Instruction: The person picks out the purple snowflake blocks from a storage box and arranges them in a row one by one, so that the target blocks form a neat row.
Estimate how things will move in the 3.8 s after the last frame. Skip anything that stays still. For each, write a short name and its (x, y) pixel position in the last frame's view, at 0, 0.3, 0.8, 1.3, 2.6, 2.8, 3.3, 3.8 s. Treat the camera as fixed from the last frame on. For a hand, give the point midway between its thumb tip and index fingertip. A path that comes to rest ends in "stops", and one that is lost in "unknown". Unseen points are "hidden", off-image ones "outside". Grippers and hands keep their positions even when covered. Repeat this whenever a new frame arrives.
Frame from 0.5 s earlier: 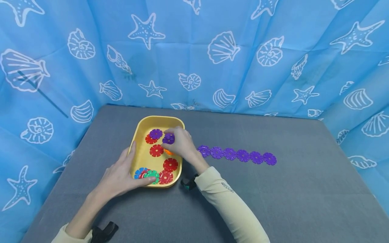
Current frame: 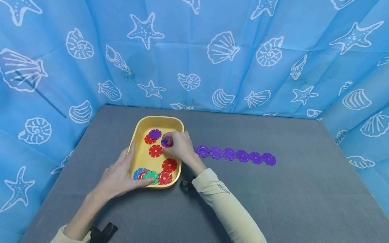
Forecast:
purple snowflake block: (167, 142) (166, 144) (168, 147) (168, 148) (168, 140) (170, 137) (179, 131) (193, 131)
right hand: (166, 145) (165, 146) (167, 151) (170, 152) (169, 141) (170, 138) (179, 131) (195, 130)

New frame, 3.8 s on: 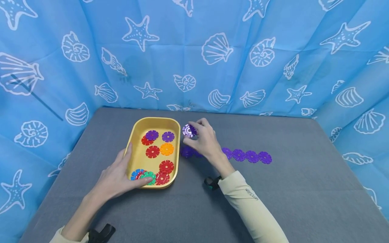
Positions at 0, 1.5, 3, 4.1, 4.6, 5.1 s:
purple snowflake block: (189, 131) (277, 148) (279, 159) stops
right hand: (191, 130) (279, 148) (280, 159) (228, 125) (191, 123) (166, 133)

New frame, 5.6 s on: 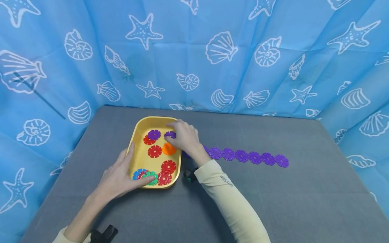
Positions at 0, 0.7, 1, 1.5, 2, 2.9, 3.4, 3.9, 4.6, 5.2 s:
purple snowflake block: (170, 136) (168, 139) (168, 139) (167, 141) (167, 142) (167, 146) (167, 142) (171, 132) (184, 133) (206, 139)
right hand: (169, 132) (172, 141) (173, 140) (170, 139) (171, 144) (170, 147) (169, 146) (172, 133) (185, 134) (207, 139)

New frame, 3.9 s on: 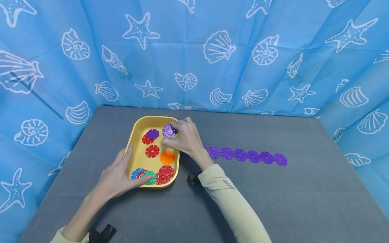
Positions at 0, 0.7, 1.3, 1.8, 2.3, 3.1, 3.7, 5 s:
purple snowflake block: (170, 132) (182, 133) (204, 138) (234, 143) (270, 150) (297, 160) (293, 161) hidden
right hand: (170, 132) (183, 133) (205, 138) (236, 143) (272, 149) (299, 160) (293, 161) (253, 125)

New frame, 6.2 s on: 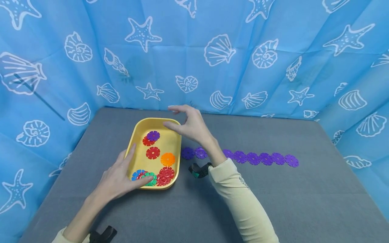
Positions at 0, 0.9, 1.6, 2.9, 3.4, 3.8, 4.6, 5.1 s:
purple snowflake block: (153, 136) (153, 136) (152, 141) (150, 140) (161, 136) (179, 141) (230, 151) (269, 154)
right hand: (169, 116) (152, 137) (155, 144) (150, 143) (158, 138) (178, 141) (228, 149) (267, 152)

